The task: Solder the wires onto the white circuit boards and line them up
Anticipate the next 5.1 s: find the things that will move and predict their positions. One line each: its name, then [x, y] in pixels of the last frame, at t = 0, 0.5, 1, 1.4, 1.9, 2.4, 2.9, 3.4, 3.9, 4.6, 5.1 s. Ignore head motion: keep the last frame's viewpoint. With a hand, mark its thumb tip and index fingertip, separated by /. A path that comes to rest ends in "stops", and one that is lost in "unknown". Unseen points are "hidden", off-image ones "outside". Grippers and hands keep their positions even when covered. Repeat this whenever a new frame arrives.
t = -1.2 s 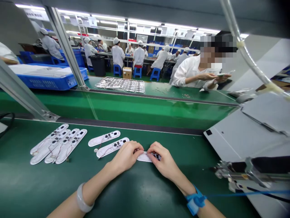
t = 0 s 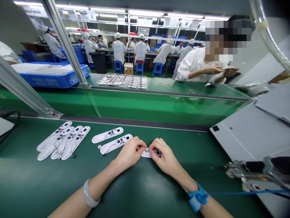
white oblong circuit board with wires: [153, 153] [152, 154] [152, 155] [152, 154] [152, 154] [152, 154] [153, 153] [156, 158] [155, 159] [154, 159] [153, 158]
left hand: [143, 147]/[147, 150] [145, 149]/[147, 151] [143, 149]/[146, 152] [144, 149]/[147, 152] [145, 153]/[147, 152] [144, 153]/[147, 149] [145, 154]/[147, 147] [150, 154]/[152, 156] [149, 153]/[148, 157] [146, 153]/[147, 156] [144, 155]/[146, 157]
right hand: [151, 148]/[150, 153] [151, 150]/[150, 153] [151, 152]/[151, 156] [151, 151]/[151, 155] [151, 153]/[150, 155] [151, 152]/[151, 155] [151, 153]/[150, 154] [155, 153]/[155, 157] [154, 155]/[153, 157] [153, 154]/[151, 156] [152, 154]/[152, 155]

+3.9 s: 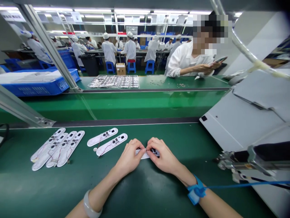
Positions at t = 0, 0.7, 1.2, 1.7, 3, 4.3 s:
white oblong circuit board with wires: [150, 154] [149, 154] [147, 155] [147, 155] [144, 152] [199, 104]
left hand: [144, 149]/[144, 153] [141, 149]/[142, 152] [139, 152]/[141, 154] [139, 152]/[141, 153] [125, 148]/[128, 141] [134, 145]/[139, 146]
right hand: [149, 151]/[148, 153] [148, 150]/[146, 152] [148, 150]/[147, 150] [148, 151]/[147, 150] [150, 145]/[148, 142] [152, 120]/[152, 118]

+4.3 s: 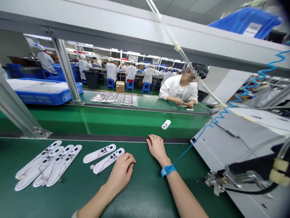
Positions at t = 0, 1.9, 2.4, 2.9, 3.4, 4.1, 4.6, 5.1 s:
white oblong circuit board with wires: [109, 160] [113, 162] [145, 172] [147, 173] [148, 173] [147, 172] [146, 167] [146, 168]
black screw-feeding electric screwdriver: [254, 170] [266, 153] [245, 138] [223, 136] [218, 134] [210, 135] [214, 138] [219, 140]
left hand: [131, 163]/[136, 165] [118, 162]/[123, 160] [147, 174]/[154, 174] [147, 175]/[154, 175] [148, 176]/[154, 176] [147, 175]/[153, 175] [145, 170]/[151, 168] [146, 170]/[151, 171]
right hand: [149, 138]/[148, 136] [273, 143]/[255, 138] [261, 127]/[224, 129] [222, 125]/[202, 128] [217, 126]/[199, 130] [204, 125]/[193, 132] unknown

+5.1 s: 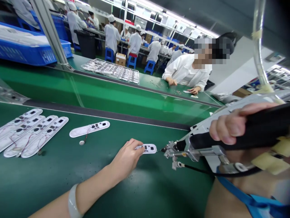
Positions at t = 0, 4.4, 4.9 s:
black screw-feeding electric screwdriver: [242, 132] [234, 133] [245, 153]
left hand: [141, 150]/[146, 152] [141, 153]/[147, 146] [140, 153]/[142, 151]
right hand: outside/[247, 112] outside/[228, 123] unknown

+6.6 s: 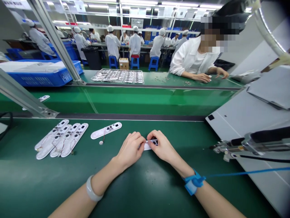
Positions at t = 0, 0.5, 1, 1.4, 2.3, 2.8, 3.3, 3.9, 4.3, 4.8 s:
right hand: [151, 142]/[149, 141] [151, 143]/[147, 138] [152, 143]/[146, 139] [148, 142]/[144, 143] [145, 142]/[146, 146] stops

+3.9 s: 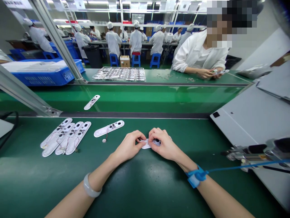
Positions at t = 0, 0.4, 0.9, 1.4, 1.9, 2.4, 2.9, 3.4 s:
white oblong circuit board with wires: [92, 102] [92, 102] [92, 102] [92, 102] [92, 102] [123, 102] [42, 131] [24, 139]
left hand: [144, 142]/[147, 143] [144, 142]/[147, 143] [145, 142]/[146, 144] [144, 143]/[146, 144] [137, 124]/[137, 125] [123, 106]/[120, 103] [41, 134]/[40, 125] [92, 128]/[97, 124]
right hand: [151, 142]/[150, 145] [150, 142]/[150, 145] [150, 142]/[150, 144] [150, 141]/[150, 143] [149, 141]/[147, 141] [148, 140]/[146, 140] stops

